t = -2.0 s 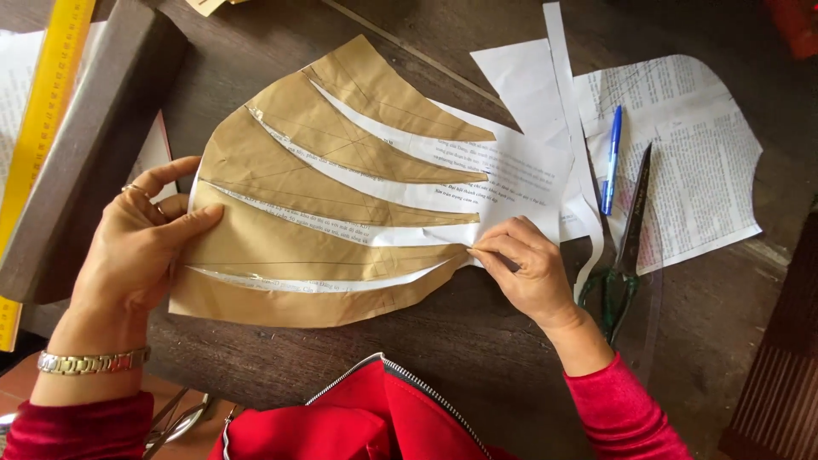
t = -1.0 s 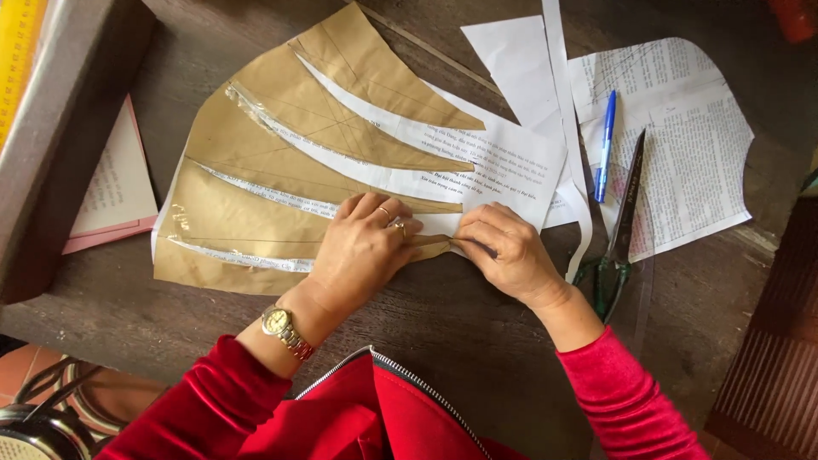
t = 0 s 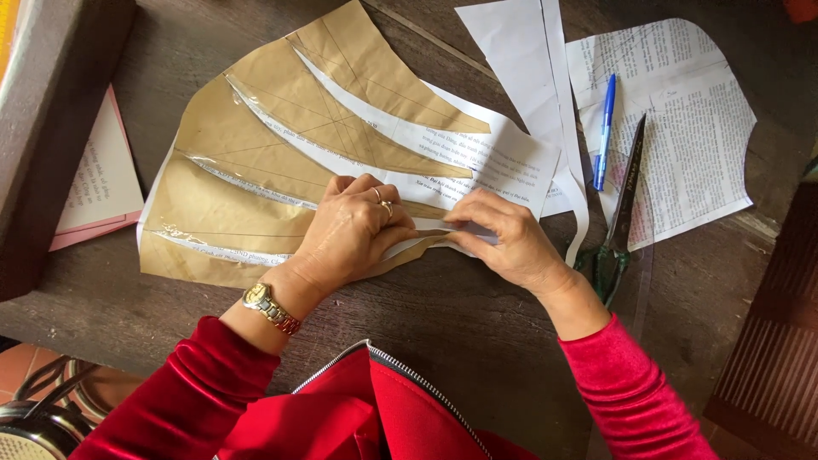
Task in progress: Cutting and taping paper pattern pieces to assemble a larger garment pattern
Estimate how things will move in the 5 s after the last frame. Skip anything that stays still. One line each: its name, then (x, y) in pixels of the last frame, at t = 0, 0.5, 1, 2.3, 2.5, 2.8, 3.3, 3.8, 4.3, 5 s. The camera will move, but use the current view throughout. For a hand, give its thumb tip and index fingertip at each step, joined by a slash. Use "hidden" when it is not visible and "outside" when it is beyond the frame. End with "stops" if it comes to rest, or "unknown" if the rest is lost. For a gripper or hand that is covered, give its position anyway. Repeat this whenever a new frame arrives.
slashed brown paper pattern taped to white sheet: (339, 156) (337, 156) (332, 156) (339, 157) (341, 159) (343, 160) (350, 163) (350, 165) stops
left hand: (418, 235)/(401, 234) (418, 234)/(403, 232) (416, 230)/(400, 225) (394, 241)/(372, 222) (392, 238)/(372, 223) (397, 234)/(379, 223) (382, 239)/(360, 224) (360, 243)/(342, 220) (362, 240)/(346, 223) (232, 209)/(233, 219)
right hand: (446, 232)/(444, 224) (436, 232)/(435, 232) (449, 225)/(447, 229) (425, 225)/(426, 229) (425, 226)/(428, 230) (407, 225)/(410, 228) (409, 224)/(410, 229) (394, 221)/(392, 225) (370, 226)/(370, 226) (362, 243)/(365, 214)

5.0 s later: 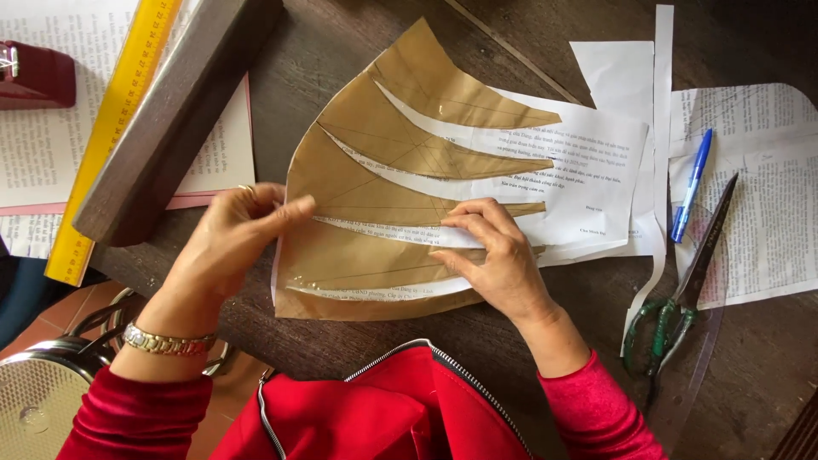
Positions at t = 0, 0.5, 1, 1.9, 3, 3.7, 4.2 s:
slashed brown paper pattern taped to white sheet: (441, 184) (428, 190) (424, 181) (439, 177) (478, 175) (469, 177) (445, 181)
left hand: (331, 201)/(324, 209) (313, 224)/(328, 226) (239, 189)/(305, 186) (270, 200)/(308, 190) (412, 243)/(403, 221) (425, 224)/(407, 229) (425, 236)/(410, 228)
right hand: (436, 252)/(444, 225) (446, 262)/(452, 222) (433, 263)/(438, 213) (452, 231)/(449, 210) (469, 238)/(464, 234) (461, 248)/(457, 240) (448, 245)/(448, 247)

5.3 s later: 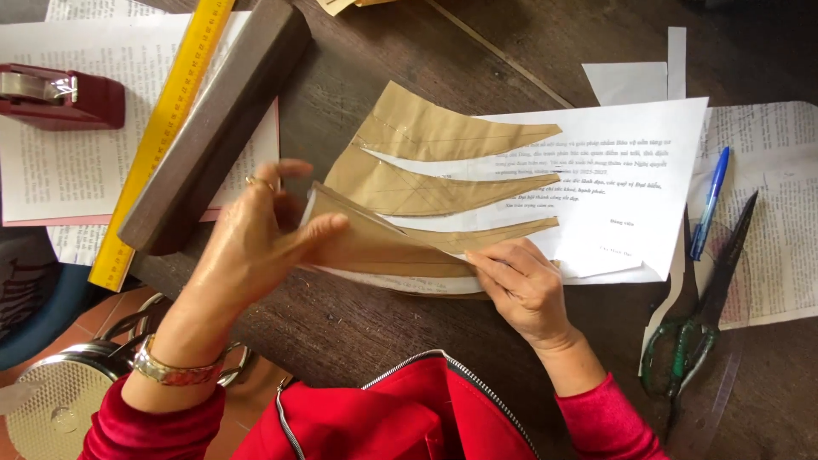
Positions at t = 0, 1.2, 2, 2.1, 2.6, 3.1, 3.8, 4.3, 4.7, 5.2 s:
slashed brown paper pattern taped to white sheet: (486, 194) (465, 219) (456, 218) (456, 215) (462, 215) (477, 217) (485, 214) (480, 213) (488, 207) (478, 209)
left hand: (344, 220)/(310, 177) (335, 280)/(359, 258) (327, 276)/(381, 237) (329, 274)/(376, 241) (366, 252)/(375, 254) (370, 248)/(376, 242) (378, 246)/(379, 234) (371, 256)/(389, 227) (393, 271)/(402, 254) (385, 281)/(402, 252)
right hand: (475, 262)/(468, 254) (436, 271)/(435, 251) (442, 266)/(443, 257) (444, 264)/(444, 257) (440, 261)/(439, 259) (437, 264)/(437, 257) (438, 261)/(438, 255) (440, 260)/(440, 263) (433, 264)/(435, 251) (433, 267)/(430, 255)

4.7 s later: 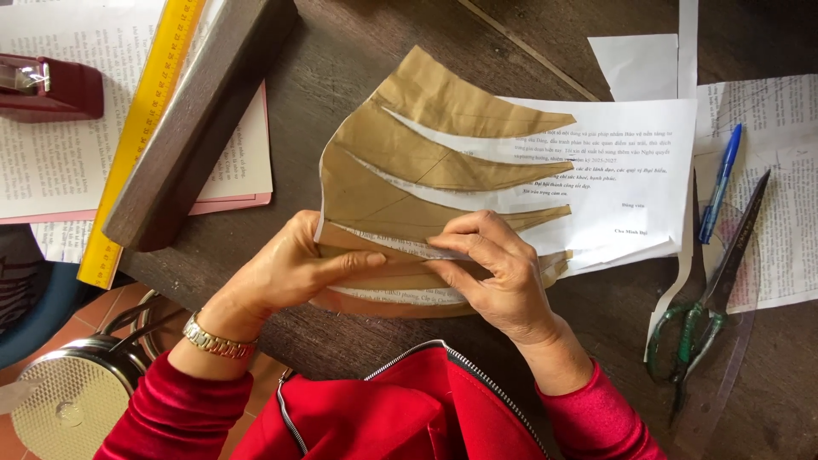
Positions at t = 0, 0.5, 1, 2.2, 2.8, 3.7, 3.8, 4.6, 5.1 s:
slashed brown paper pattern taped to white sheet: (486, 194) (475, 196) (472, 196) (479, 194) (473, 197) (484, 195) (497, 201) (507, 193) (502, 190)
left hand: (387, 264)/(396, 246) (379, 275)/(397, 243) (380, 276)/(397, 239) (383, 268)/(399, 243) (384, 276)/(403, 252) (388, 248)/(389, 233) (367, 240)/(358, 232) (411, 254)/(399, 251) (387, 257)/(378, 254)
right hand: (429, 255)/(431, 242) (429, 258)/(426, 246) (431, 266)/(428, 258) (438, 263)/(436, 263) (433, 274)/(432, 258) (433, 257)/(427, 255) (436, 256)/(428, 257) (425, 259)/(427, 259) (425, 269)/(421, 263)

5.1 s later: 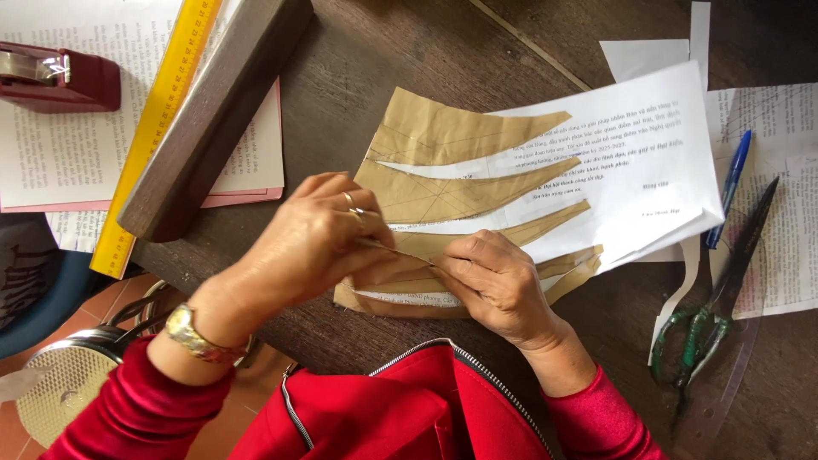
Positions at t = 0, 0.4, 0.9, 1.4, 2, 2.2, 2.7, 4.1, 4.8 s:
slashed brown paper pattern taped to white sheet: (514, 192) (515, 193) (441, 190) (436, 182) (439, 174) (439, 176) (439, 179) (433, 178) (427, 178)
left hand: (397, 255)/(388, 252) (424, 263)/(414, 263) (409, 269)/(422, 236) (468, 262)/(463, 254) (459, 241)/(458, 243) (461, 236)/(460, 237) (451, 248)/(436, 241) (494, 241)/(479, 234) (493, 236)/(478, 229)
right hand: (434, 268)/(431, 262) (432, 265)/(436, 270) (529, 267)/(534, 239) (527, 277)/(532, 240) (532, 260)/(539, 244) (531, 248)/(534, 245) (535, 241)/(538, 243) (545, 235)/(560, 241) (542, 232)/(560, 243)

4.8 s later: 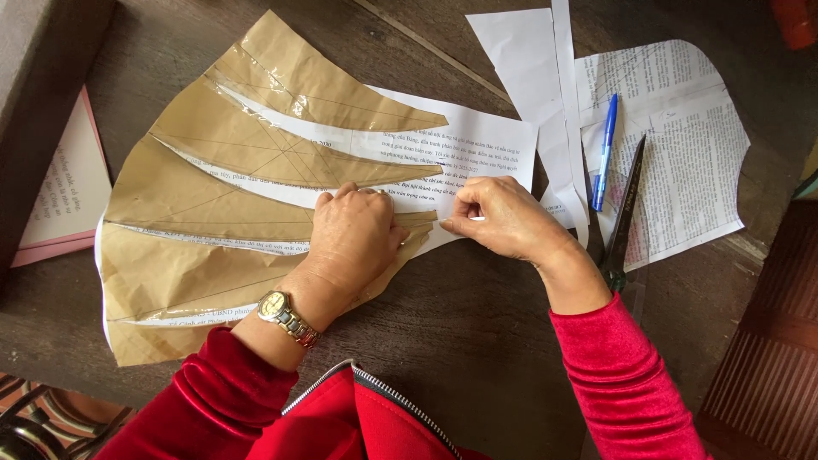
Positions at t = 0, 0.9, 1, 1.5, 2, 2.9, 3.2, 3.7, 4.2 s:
left hand: (398, 231)/(382, 226) (383, 244)/(371, 238) (388, 244)/(377, 233) (386, 240)/(372, 222) (388, 241)/(373, 222) (407, 243)/(407, 242) (391, 236)/(389, 209) (367, 262)/(358, 236) (365, 265)/(344, 257)
right hand: (442, 221)/(461, 229) (449, 221)/(462, 231) (448, 221)/(463, 231) (450, 221)/(465, 230) (451, 222)/(464, 231) (445, 241)/(427, 215) (437, 246)/(429, 231) (418, 245)/(428, 228) (416, 243)/(428, 229)

